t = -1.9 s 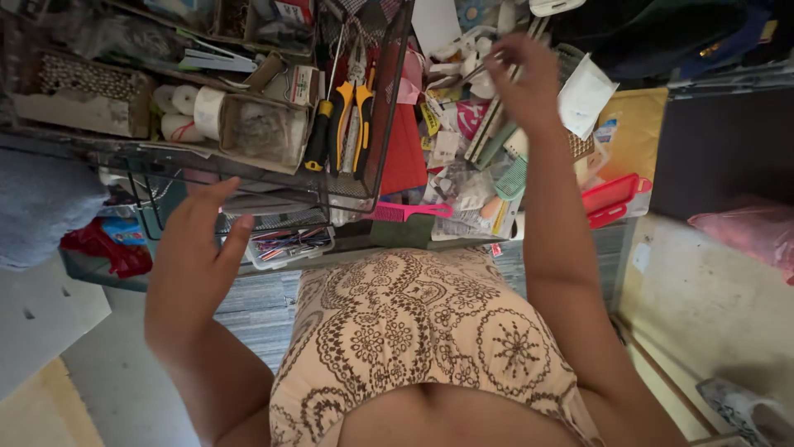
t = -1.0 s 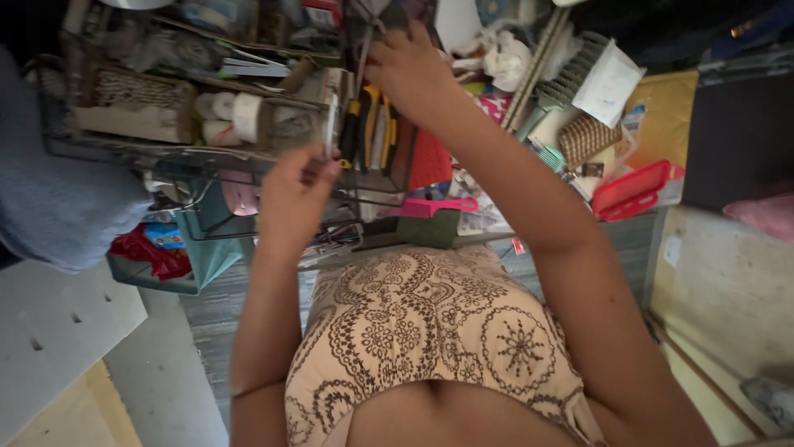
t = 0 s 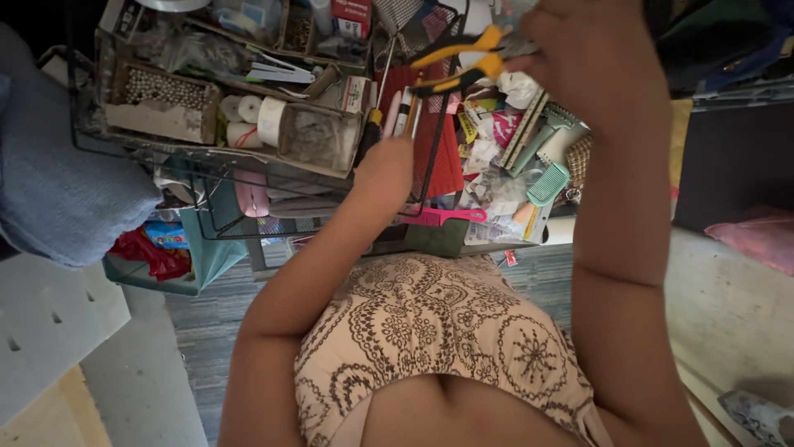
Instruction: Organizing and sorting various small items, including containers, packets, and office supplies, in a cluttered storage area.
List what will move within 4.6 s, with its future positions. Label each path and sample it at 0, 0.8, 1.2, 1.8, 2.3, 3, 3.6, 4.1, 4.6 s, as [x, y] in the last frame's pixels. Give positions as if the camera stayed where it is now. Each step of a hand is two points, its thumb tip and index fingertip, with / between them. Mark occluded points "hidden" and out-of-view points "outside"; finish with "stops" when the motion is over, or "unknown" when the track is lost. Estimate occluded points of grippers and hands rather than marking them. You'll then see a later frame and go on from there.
black wire mesh tray of supplies: [261, 87] [261, 87] [261, 87] [261, 87] [261, 87] [260, 61] [206, 99] [231, 119] [252, 121]
yellow and black pliers: [478, 56] [411, 110] [404, 109] stops
hot pink comb: [445, 216] [445, 216] [445, 216] [442, 210] [479, 184] stops
left hand: [405, 154]/[403, 150] [394, 163]/[388, 145] [399, 159]/[394, 134] [408, 146]/[413, 131] [426, 184]/[422, 153] [264, 143]/[185, 134] [164, 169]/[94, 120] [141, 153]/[98, 95] [173, 176]/[138, 128]
right hand: [525, 70]/[540, 38] [418, 95]/[400, 77] [542, 44]/[554, 40] [446, 224]/[447, 214] [407, 182]/[446, 129] [434, 9]/outside [405, 173]/[406, 145] [366, 229]/[370, 223] [371, 226]/[379, 216]

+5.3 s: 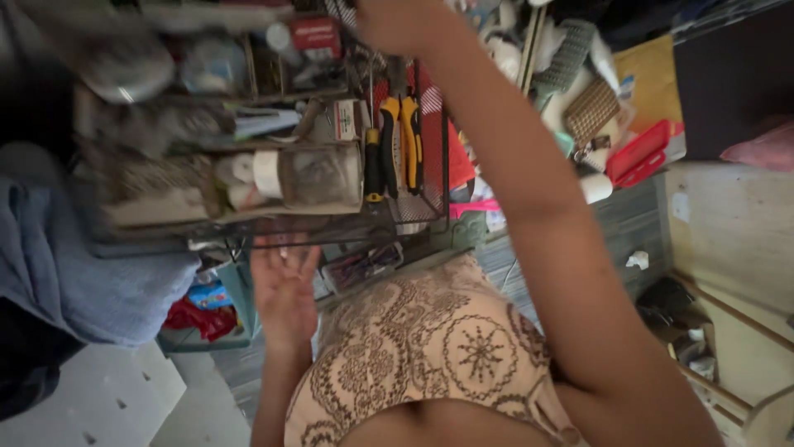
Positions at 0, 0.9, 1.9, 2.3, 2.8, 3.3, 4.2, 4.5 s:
black wire mesh tray of supplies: [261, 124] [160, 191] stops
orange pencil: hidden hidden [318, 103] [312, 195] [302, 192] [346, 142] [418, 146] [338, 103]
light pink comb: hidden hidden outside outside [490, 55] [468, 116] [467, 149] [465, 159]
small white brush: hidden hidden hidden hidden hidden [441, 129] [445, 157] [395, 143]
red and yellow pipe cleaner: hidden outside outside outside [463, 40] [396, 108] [370, 126] [370, 126]
left hand: [300, 275]/[261, 232] [257, 263]/[251, 242] [328, 86]/[335, 75] [308, 181]/[302, 160] [306, 191]/[302, 172] [383, 175]/[378, 153] [433, 160]/[421, 140] [369, 127]/[354, 111]

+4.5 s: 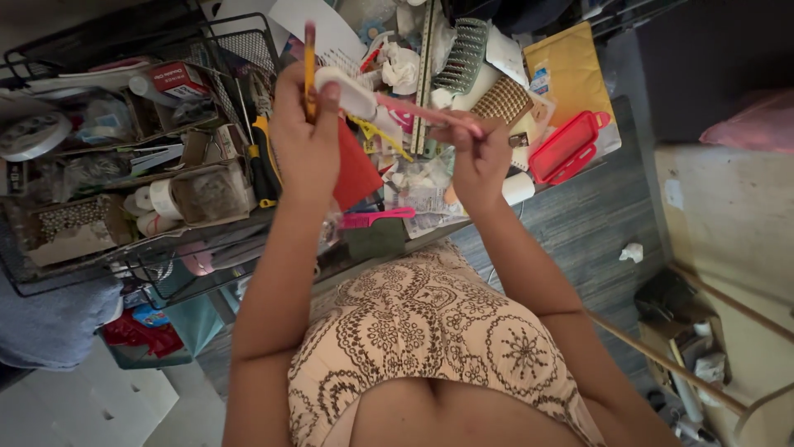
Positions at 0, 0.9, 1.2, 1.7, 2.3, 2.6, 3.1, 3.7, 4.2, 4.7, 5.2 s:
orange pencil: [309, 72] [411, 117] [400, 113] [395, 120] [238, 110] [274, 145] stops
light pink comb: [428, 115] [442, 158] [438, 154] [434, 152] stops
small white brush: [360, 102] [413, 137] [405, 152] [328, 177] [328, 177] [328, 177] [328, 177] [328, 177] [328, 177] [347, 156] [367, 199]
small green and white box: hidden hidden hidden hidden [339, 193] [336, 191] [320, 277] [286, 275] hidden hidden hidden
hot pink comb: [376, 217] [376, 217] [376, 217] [376, 217] [376, 217] [376, 217] [376, 217] [376, 217] [326, 231] [318, 212] [318, 212]
left hand: [333, 85]/[318, 71] [423, 146]/[427, 121] [412, 143]/[422, 129] [402, 142]/[397, 132] [260, 127]/[254, 117] [286, 168]/[270, 148] [261, 231]/[260, 218] [287, 292]/[295, 280] [321, 267]/[326, 252] [372, 244]/[370, 225] [360, 270]/[345, 265]
right hand: [459, 129]/[466, 129] [462, 114]/[449, 105] [440, 120]/[436, 109] [413, 156]/[403, 117] [403, 164]/[381, 147] [407, 168]/[388, 148] [378, 274]/[360, 260] [336, 264]/[329, 256] [374, 229]/[366, 219] [399, 159]/[381, 132] [410, 204]/[401, 187]

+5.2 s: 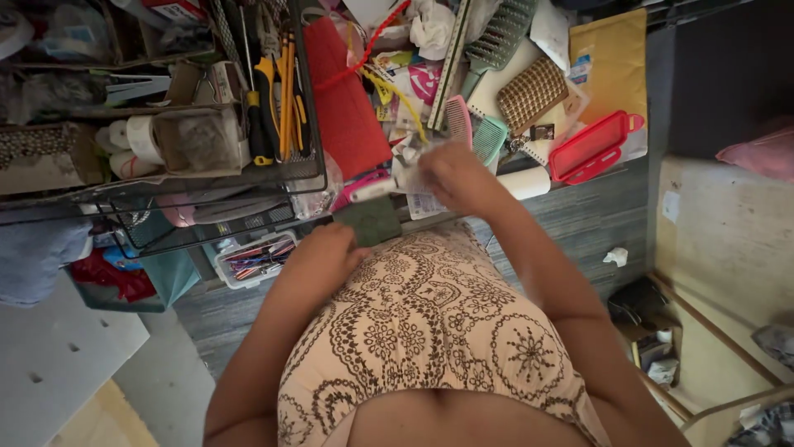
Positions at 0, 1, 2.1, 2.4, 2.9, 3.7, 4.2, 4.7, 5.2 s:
small white brush: [395, 181] hidden hidden hidden hidden [377, 199] [377, 199] [377, 199] hidden
flat red rectangular case: [345, 99] [345, 86] [460, 110] [494, 138] [454, 149] [545, 104] [390, 104] [534, 86] [667, 161]
left hand: [366, 251]/[349, 244] [394, 219]/[397, 192] [414, 193]/[410, 161] [450, 161]/[447, 122] [400, 131]/[445, 132] [307, 156]/[293, 124] [236, 198]/[201, 168] [266, 189]/[245, 157] [474, 192]/[488, 178]
right hand: [426, 186]/[419, 166] [360, 120]/[389, 101] [490, 140]/[469, 121] [516, 177]/[489, 142] [467, 186]/[471, 144] [567, 111]/[574, 100] [413, 97]/[428, 79] [558, 100]/[549, 97] [682, 180]/[666, 172]

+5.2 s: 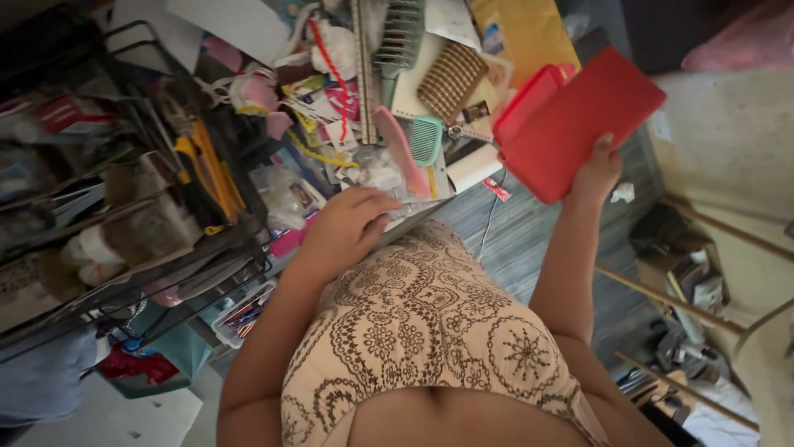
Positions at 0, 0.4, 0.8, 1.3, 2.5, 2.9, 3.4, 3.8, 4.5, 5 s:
flat red rectangular case: [581, 124] [623, 150] [654, 128] [590, 44] [466, 84] stops
small container with red clip lid: [527, 102] [553, 96] [556, 90] [400, 163] [304, 197] [278, 202] [257, 204] [274, 202] stops
brown woven pouch: [450, 79] [450, 79] [450, 79] [450, 79] [401, 92] [413, 108] [387, 132] stops
long triangular scale ruler: [363, 72] [363, 72] [363, 72] [363, 72] [363, 72] [363, 72] [363, 72] [364, 40] [178, 204] [203, 354]
left hand: [387, 221]/[395, 205] [521, 112]/[522, 91] [510, 81]/[520, 62] [356, 162]/[363, 131] [310, 228]/[278, 214] [307, 248]/[278, 225] [302, 260]/[294, 233] [275, 280]/[271, 250] [252, 284]/[239, 252] [209, 437]/[206, 418]
right hand: [610, 133]/[596, 128] [649, 159]/[641, 161] [666, 136]/[671, 134] [606, 35]/[609, 19] [384, 127]/[387, 102] [439, 116]/[434, 106] [350, 126]/[349, 117] [362, 84]/[368, 90] [268, 280]/[262, 274] [263, 139]/[251, 127]

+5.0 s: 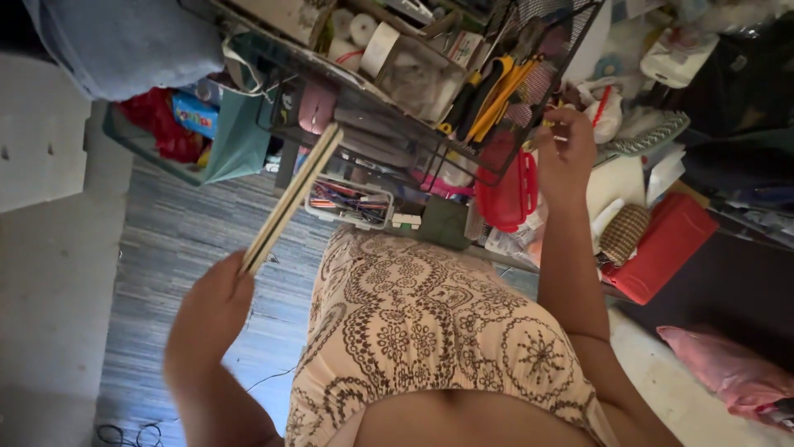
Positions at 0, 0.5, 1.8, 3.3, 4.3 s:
black wire mesh tray of supplies: [397, 37] [397, 37] [397, 37] [397, 37] outside
light pink comb: [522, 218] [522, 218] [531, 192] [540, 171] [373, 97]
long triangular scale ruler: [292, 199] [368, 116] hidden hidden [408, 58]
mint green hairbrush: hidden hidden [562, 205] [510, 190] [346, 121]
left hand: [251, 272]/[249, 251] [352, 141]/[351, 129] [339, 66]/[325, 47] [508, 214]/[519, 180] [334, 138]/[330, 96]
right hand: [544, 130]/[552, 117] [595, 151]/[603, 143] [525, 209]/[546, 209] [527, 194]/[544, 168] [563, 14]/outside

